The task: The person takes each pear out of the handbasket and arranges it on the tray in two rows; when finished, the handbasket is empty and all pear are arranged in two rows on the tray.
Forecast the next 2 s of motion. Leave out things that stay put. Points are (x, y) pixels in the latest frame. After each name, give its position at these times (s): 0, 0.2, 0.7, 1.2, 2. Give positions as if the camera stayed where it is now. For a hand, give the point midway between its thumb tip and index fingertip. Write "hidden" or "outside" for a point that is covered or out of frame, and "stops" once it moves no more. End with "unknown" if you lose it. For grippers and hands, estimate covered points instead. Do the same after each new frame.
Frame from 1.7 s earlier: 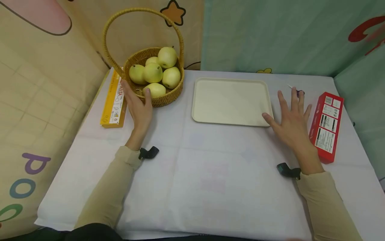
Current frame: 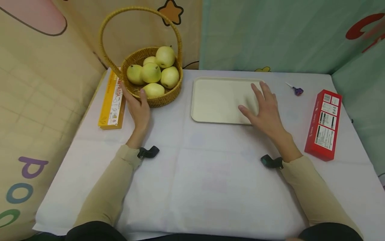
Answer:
right hand: (245, 95) (223, 90) (182, 77) (158, 68) (144, 66)

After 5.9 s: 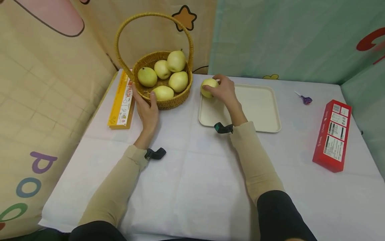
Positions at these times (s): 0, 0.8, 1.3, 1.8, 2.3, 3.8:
right hand: (208, 82) (208, 82) (210, 77) (208, 67) (190, 74) (155, 90)

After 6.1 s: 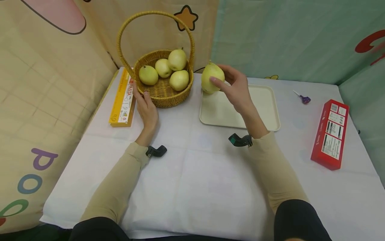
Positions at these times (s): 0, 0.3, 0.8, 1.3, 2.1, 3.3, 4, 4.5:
yellow-green pear: (213, 78) (228, 77) (243, 82) (240, 90) (239, 87) stops
right hand: (212, 72) (227, 72) (243, 75) (241, 84) (238, 83) (219, 77) (185, 73) (169, 64)

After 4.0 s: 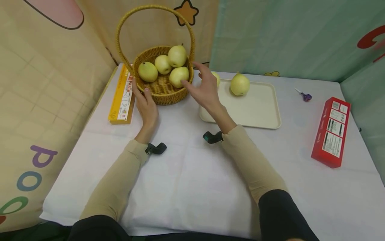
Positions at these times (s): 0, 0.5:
right hand: (185, 70) (168, 60)

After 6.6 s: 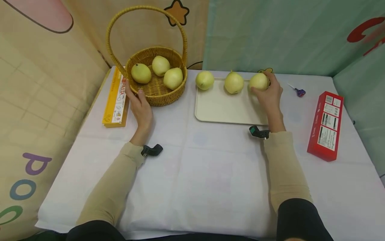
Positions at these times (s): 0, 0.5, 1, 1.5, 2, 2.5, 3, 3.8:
right hand: (258, 78) (258, 79) (258, 74) (255, 64) (235, 67) (214, 76) (183, 73) (165, 72)

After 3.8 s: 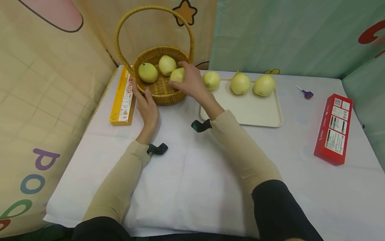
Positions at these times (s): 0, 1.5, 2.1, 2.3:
yellow-green pear: (179, 77) (166, 78) stops
right hand: (172, 72) (162, 72) stops

